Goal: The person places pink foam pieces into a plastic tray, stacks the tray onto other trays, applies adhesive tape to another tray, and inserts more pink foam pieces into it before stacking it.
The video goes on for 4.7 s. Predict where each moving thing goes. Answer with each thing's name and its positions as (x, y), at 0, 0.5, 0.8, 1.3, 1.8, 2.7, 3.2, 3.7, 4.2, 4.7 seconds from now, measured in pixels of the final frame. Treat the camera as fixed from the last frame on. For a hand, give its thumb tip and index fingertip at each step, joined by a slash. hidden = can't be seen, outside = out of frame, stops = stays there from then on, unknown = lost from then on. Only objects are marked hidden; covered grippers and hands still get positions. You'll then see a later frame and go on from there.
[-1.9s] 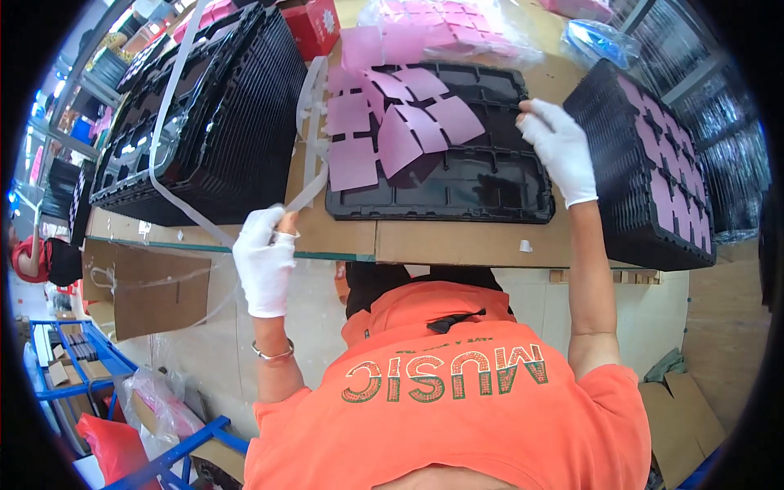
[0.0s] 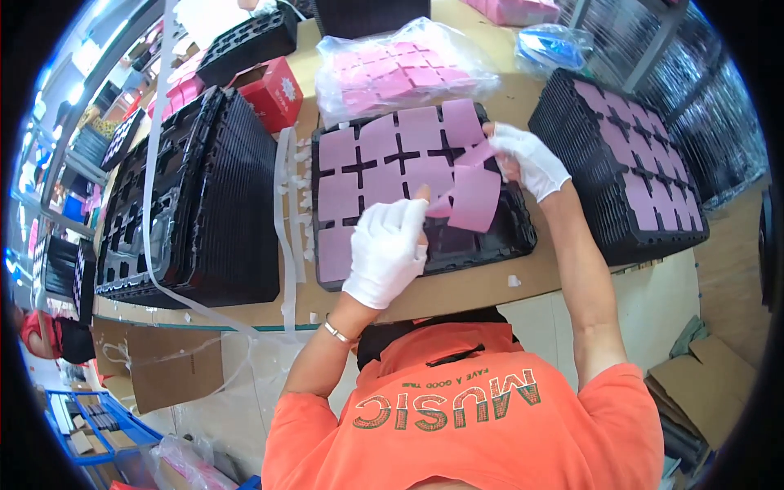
left hand: (414, 231)/(427, 194) (458, 229)/(454, 195) (478, 224)/(478, 196) (323, 134)/(318, 131) (329, 143)/(331, 134) (338, 264)/(351, 251) (327, 163)/(340, 155) (331, 156)/(341, 147) (328, 256)/(341, 244) (310, 223)/(309, 223)
right hand: (489, 143)/(485, 138) (487, 112)/(501, 102) (453, 118)/(460, 92) (475, 128)/(479, 109) (499, 112)/(497, 99) (512, 238)/(497, 232) (478, 129)/(464, 126) (472, 122)/(466, 120) (517, 235)/(500, 227) (528, 188)/(528, 183)

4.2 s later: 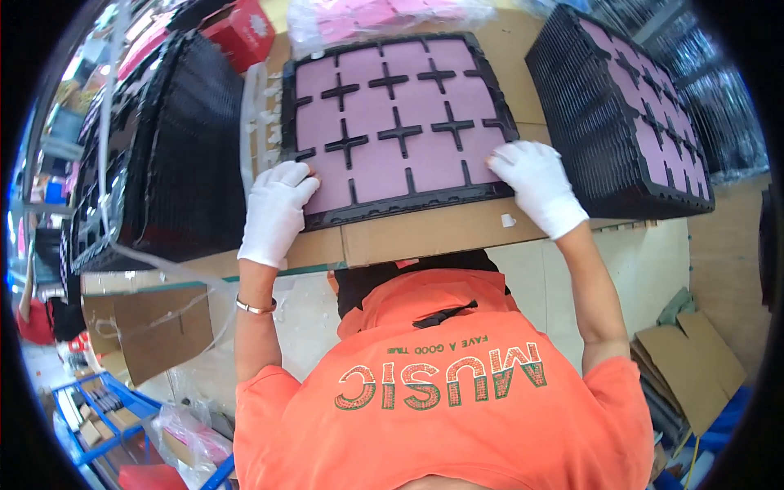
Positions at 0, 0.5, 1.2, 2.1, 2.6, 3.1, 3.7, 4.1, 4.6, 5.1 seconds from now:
pink foam sheet: (394, 116) (400, 117) (415, 89) (659, 111) (645, 101) (664, 116) stops
black plastic tray: (397, 122) (401, 124) (417, 98) (655, 115) (641, 106) (663, 118) stops
white strip of adhesive tabs: (104, 141) (104, 141) (104, 141) (104, 141) (104, 141) (104, 141) (104, 141) (104, 141) (119, 12) (104, 36)
left hand: (304, 191)/(318, 178) (285, 158)/(285, 158) (256, 147)/(264, 143) (608, 93)/(600, 94) (612, 104)/(605, 111) (436, 198)/(434, 201) (323, 36)/(326, 15) (310, 39)/(315, 33) (140, 24)/(111, 13) (82, 85)/(92, 89)
right hand: (516, 175)/(498, 164) (530, 126)/(530, 122) (565, 78)/(558, 79) (709, 164)/(704, 163) (703, 158)/(702, 163) (615, 176)/(614, 159) (430, 21)/(429, 3) (450, 29)/(451, 20) outside unknown

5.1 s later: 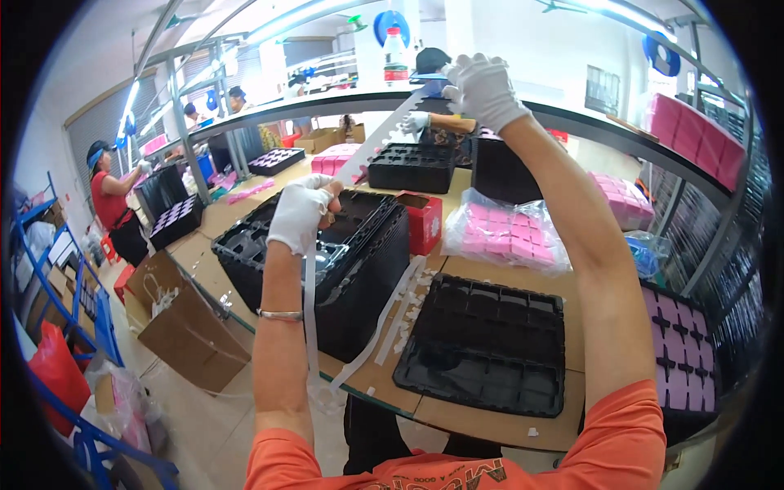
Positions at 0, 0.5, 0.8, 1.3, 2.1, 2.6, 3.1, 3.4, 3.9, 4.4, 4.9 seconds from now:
blue tape reel: (431, 85) (458, 124) (453, 309) (458, 354) (507, 102) (488, 83) hidden hidden hidden hidden hidden
white strip of adhesive tabs: (358, 159) (319, 216) (325, 228) (304, 262) (181, 232) (385, 265) (401, 293) (450, 309) (467, 307) (427, 288) (440, 290)
small white adhesive tab: hidden hidden hidden hidden hidden hidden hidden hidden (439, 357) (451, 288) hidden
left hand: (339, 184)/(340, 192) (283, 244)/(289, 253) (298, 254)/(305, 259) (276, 282)/(290, 279) (114, 343)/(125, 361) (321, 299)/(332, 297) (380, 339)/(391, 336) (414, 356)/(420, 355) (431, 364)/(429, 347) (396, 352)/(403, 339) (414, 339)/(421, 341)
right hand: (460, 83)/(456, 70) (459, 101)/(452, 77) (476, 151)/(476, 141) (465, 337)/(454, 300) (516, 96)/(524, 75) (506, 72)/(519, 63) unknown

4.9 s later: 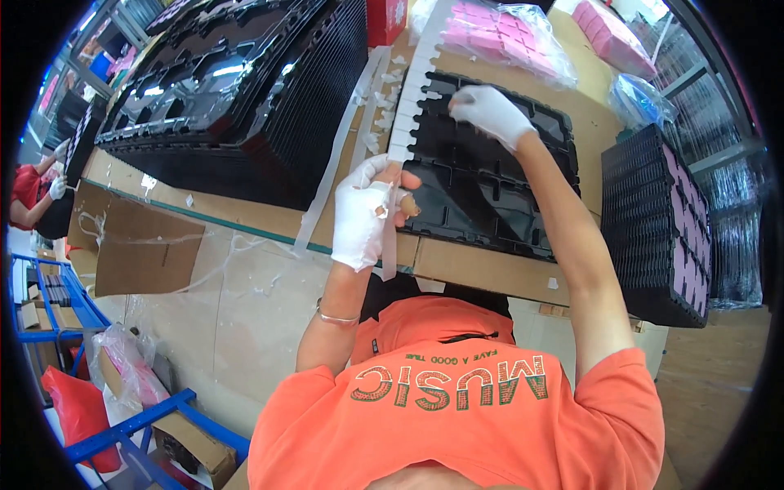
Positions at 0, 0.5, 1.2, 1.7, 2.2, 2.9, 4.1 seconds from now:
white strip of adhesive tabs: (412, 92) (439, 95) (409, 94) (449, 93) (410, 86) (453, 90) (417, 122)
small white adhesive tab: hidden (419, 161) (421, 194) stops
small white adhesive tab: hidden hidden hidden (435, 154) (546, 121) (550, 132) (550, 132)
left hand: (397, 163)/(405, 165) (407, 178)/(409, 162) (391, 161)/(397, 160) (418, 169)/(419, 163) (395, 156)/(402, 165) (433, 158)/(436, 163) (398, 216)/(402, 201)
right hand: (449, 114)/(453, 112) (425, 162)/(435, 174) (433, 183)/(442, 168) (447, 152)/(449, 164) (548, 117)/(548, 121) (452, 142)/(448, 152) (561, 245)/(552, 232)

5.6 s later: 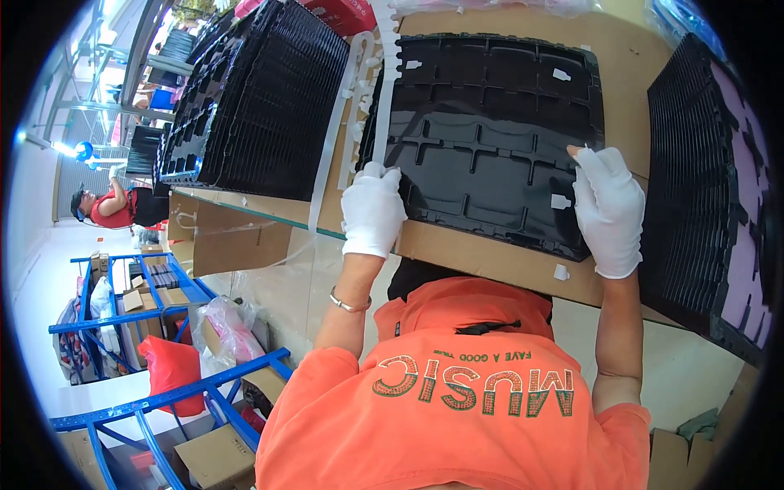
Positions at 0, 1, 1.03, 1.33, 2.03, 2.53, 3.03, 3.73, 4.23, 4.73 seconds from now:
white strip of adhesive tabs: (388, 80) (380, 80) (379, 77) (392, 24) (372, 1) outside outside outside outside (393, 7)
left hand: (391, 189)/(396, 177) (364, 168)/(365, 165) (360, 164)/(362, 160) (420, 90)/(424, 87) (415, 61)/(406, 61) (414, 63)/(411, 64) (408, 66)/(399, 67) (411, 64)/(409, 67) (397, 64)/(395, 67) (525, 66)/(527, 67)
right hand: (585, 177)/(576, 153) (593, 170)/(584, 146) (594, 170)/(586, 146) (596, 170)/(589, 147) (595, 173)/(590, 148) (599, 168)/(595, 145) stops

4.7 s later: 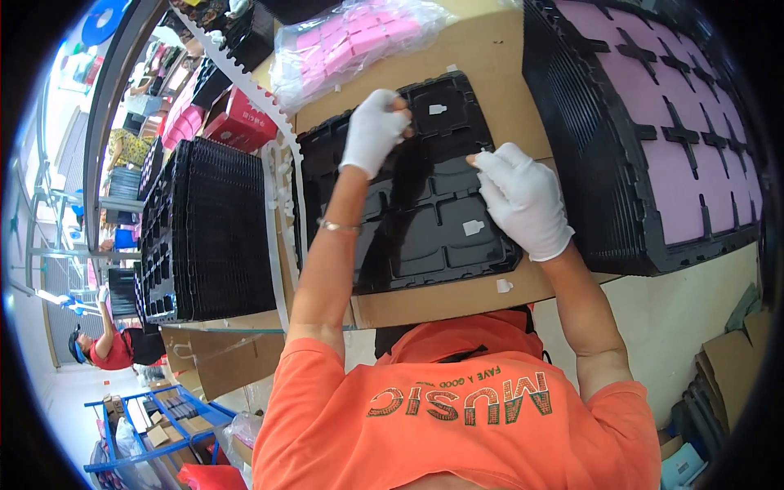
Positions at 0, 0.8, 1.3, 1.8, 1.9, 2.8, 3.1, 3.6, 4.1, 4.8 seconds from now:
small white adhesive tab: (473, 227) (473, 227) (473, 227) (473, 227) (475, 224) (376, 210) hidden hidden hidden hidden
left hand: (402, 115)/(405, 115) (441, 111)/(431, 110) (410, 108)/(411, 108) (458, 211)/(460, 206) (463, 219)/(467, 212) (361, 194)/(363, 194) (206, 103)/(207, 106) (222, 97)/(217, 100) (325, 68)/(330, 43) (320, 93)/(321, 95)
right hand: (490, 176)/(478, 160) (489, 177)/(477, 161) (488, 165)/(479, 150) (500, 150)/(491, 138) (498, 151)/(489, 138) (512, 146)/(502, 132) (516, 160)/(506, 148) (515, 156)/(504, 143) (416, 45)/(406, 33) (402, 37)/(402, 34)

